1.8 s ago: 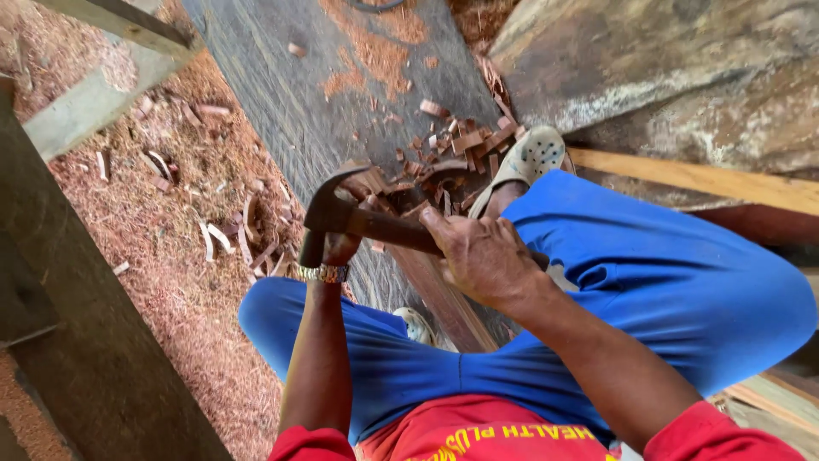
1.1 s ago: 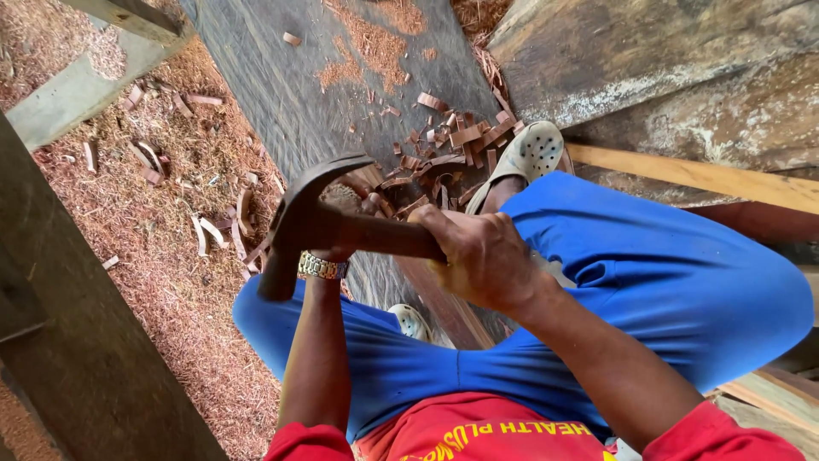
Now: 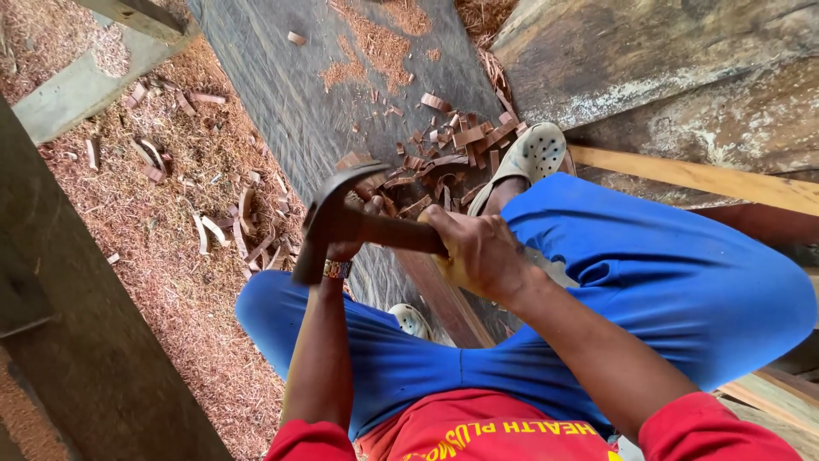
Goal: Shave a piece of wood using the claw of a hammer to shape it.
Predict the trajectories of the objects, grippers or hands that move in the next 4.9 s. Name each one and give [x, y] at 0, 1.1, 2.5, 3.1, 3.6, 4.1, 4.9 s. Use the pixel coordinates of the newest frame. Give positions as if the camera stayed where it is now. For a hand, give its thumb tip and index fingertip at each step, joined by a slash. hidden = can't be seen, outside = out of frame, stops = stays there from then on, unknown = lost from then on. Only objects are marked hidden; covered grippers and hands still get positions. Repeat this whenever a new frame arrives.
claw hammer with dark handle: [377, 229] [392, 217] [383, 233] [395, 220] [394, 220] [391, 231] [398, 204]
wood-handled chisel: [352, 202] hidden [362, 204] hidden hidden hidden [378, 175]
left hand: [377, 206]/[369, 194] [382, 201]/[374, 189] [383, 205]/[375, 193] [385, 200]/[376, 192] [370, 202]/[372, 192] [382, 215]/[376, 197] [394, 197]/[389, 185]

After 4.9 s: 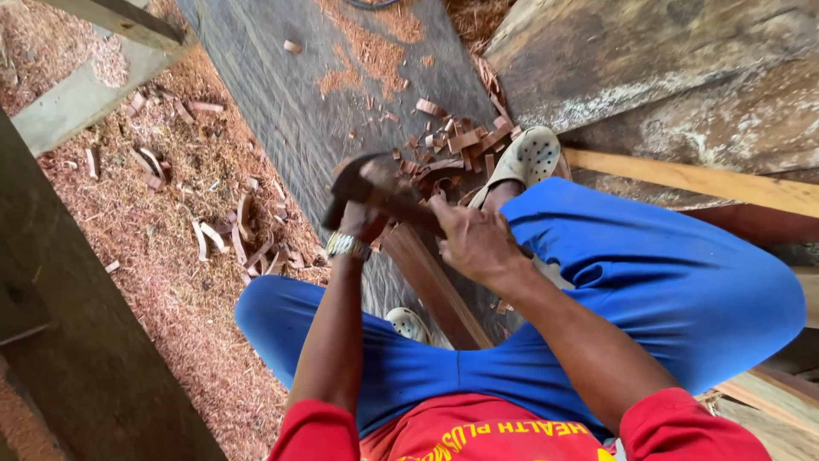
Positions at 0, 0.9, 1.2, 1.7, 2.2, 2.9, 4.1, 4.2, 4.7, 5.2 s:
claw hammer with dark handle: [394, 205] [385, 206] [389, 195] [398, 188] [385, 227] [394, 221] [381, 238] [379, 240] [384, 231] [401, 228]
wood-handled chisel: [375, 177] hidden hidden [359, 205] [345, 198] [371, 188] [349, 210] [348, 216] [356, 201] [360, 202]
left hand: [391, 198]/[386, 186] [379, 203]/[369, 184] [379, 203]/[369, 188] [378, 205]/[366, 196] [388, 204]/[378, 199] [380, 192]/[386, 176] [386, 216]/[377, 206] [384, 214]/[374, 202] [392, 206]/[383, 194] [385, 214]/[381, 202]
right hand: [441, 241]/[435, 203] [434, 233]/[426, 196] [439, 224]/[434, 193] [445, 226]/[443, 190] [450, 244]/[443, 214] [468, 242]/[450, 211] [455, 252]/[440, 219] [445, 251]/[441, 225] [452, 249]/[450, 218] [472, 249]/[447, 214]

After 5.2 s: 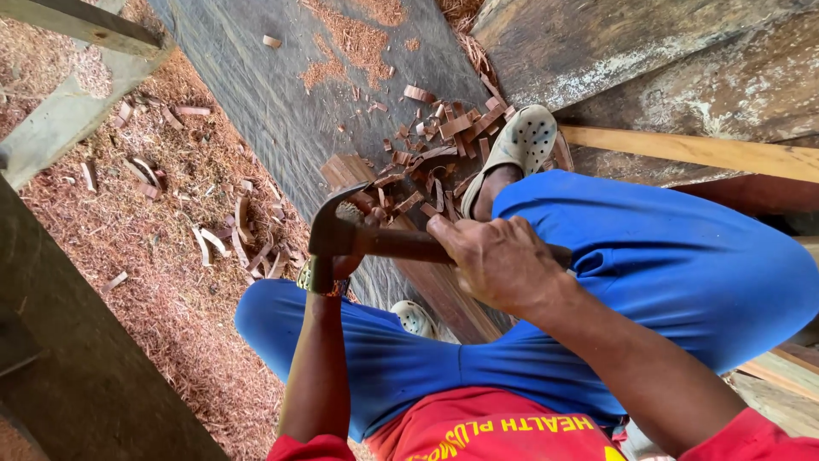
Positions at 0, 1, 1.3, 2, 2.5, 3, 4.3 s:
claw hammer with dark handle: [389, 243] [379, 248] [370, 265] [386, 243] [385, 243] [386, 243] [372, 246]
wood-handled chisel: [349, 214] [343, 225] [344, 232] hidden hidden hidden [343, 223]
right hand: [464, 259]/[435, 226] [446, 259]/[426, 230] [437, 268]/[421, 234] [453, 262]/[431, 223] [448, 263]/[429, 227] [449, 260]/[429, 223] [436, 257]/[418, 221]

